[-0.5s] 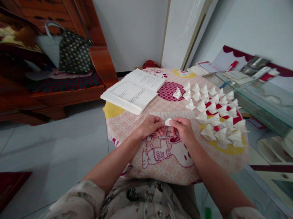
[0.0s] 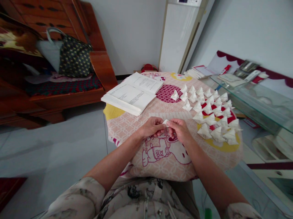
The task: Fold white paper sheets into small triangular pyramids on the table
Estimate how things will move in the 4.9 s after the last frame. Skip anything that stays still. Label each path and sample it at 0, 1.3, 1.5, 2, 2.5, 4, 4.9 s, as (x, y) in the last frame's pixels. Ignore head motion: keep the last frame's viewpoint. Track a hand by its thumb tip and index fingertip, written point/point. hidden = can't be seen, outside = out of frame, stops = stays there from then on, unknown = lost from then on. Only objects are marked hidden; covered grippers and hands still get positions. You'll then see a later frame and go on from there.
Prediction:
small folded white paper: (166, 123) (167, 129) (167, 129) (165, 128) (163, 130) (169, 126) (168, 122)
left hand: (169, 126)/(163, 129) (170, 129)/(165, 134) (170, 127)/(166, 133) (168, 125)/(164, 131) (169, 124)/(163, 131) (170, 124)/(162, 133) (166, 119)/(165, 125)
right hand: (167, 123)/(169, 128) (168, 127)/(170, 133) (170, 125)/(169, 133) (169, 127)/(168, 133) (167, 128)/(167, 134) (172, 125)/(172, 130) (169, 126)/(167, 127)

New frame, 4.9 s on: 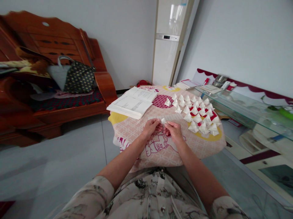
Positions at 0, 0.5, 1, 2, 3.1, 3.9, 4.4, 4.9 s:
small folded white paper: (163, 122) (163, 122) (163, 124) (163, 124) (162, 125) (162, 127) stops
left hand: (162, 119)/(161, 124) (162, 120)/(161, 124) (162, 120)/(161, 124) (163, 126)/(163, 123) (160, 127)/(161, 126) (156, 125)/(158, 126) stops
right hand: (164, 124)/(163, 126) (163, 125)/(162, 122) (164, 126)/(162, 120) (164, 126)/(163, 122) (164, 125)/(161, 127) (166, 125)/(165, 126) (165, 125)/(165, 126) (162, 127)/(161, 126)

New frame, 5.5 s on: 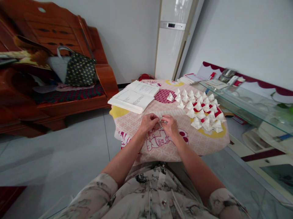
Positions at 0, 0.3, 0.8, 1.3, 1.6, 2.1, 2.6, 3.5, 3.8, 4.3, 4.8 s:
small folded white paper: (161, 122) (162, 122) (161, 122) (161, 123) (161, 124) (161, 123) (167, 122) stops
left hand: (158, 120)/(158, 121) (161, 122)/(160, 120) (157, 121)/(160, 120) (157, 120)/(157, 123) (156, 121)/(156, 122) (156, 120)/(156, 122) (162, 123)/(166, 119) (163, 124)/(164, 125) stops
right hand: (162, 123)/(161, 124) (163, 121)/(162, 122) (164, 122)/(161, 123) (163, 122)/(162, 124) (162, 123)/(162, 125) (162, 123)/(162, 125) (170, 120)/(167, 118) (172, 121)/(169, 120) (173, 123)/(168, 124) stops

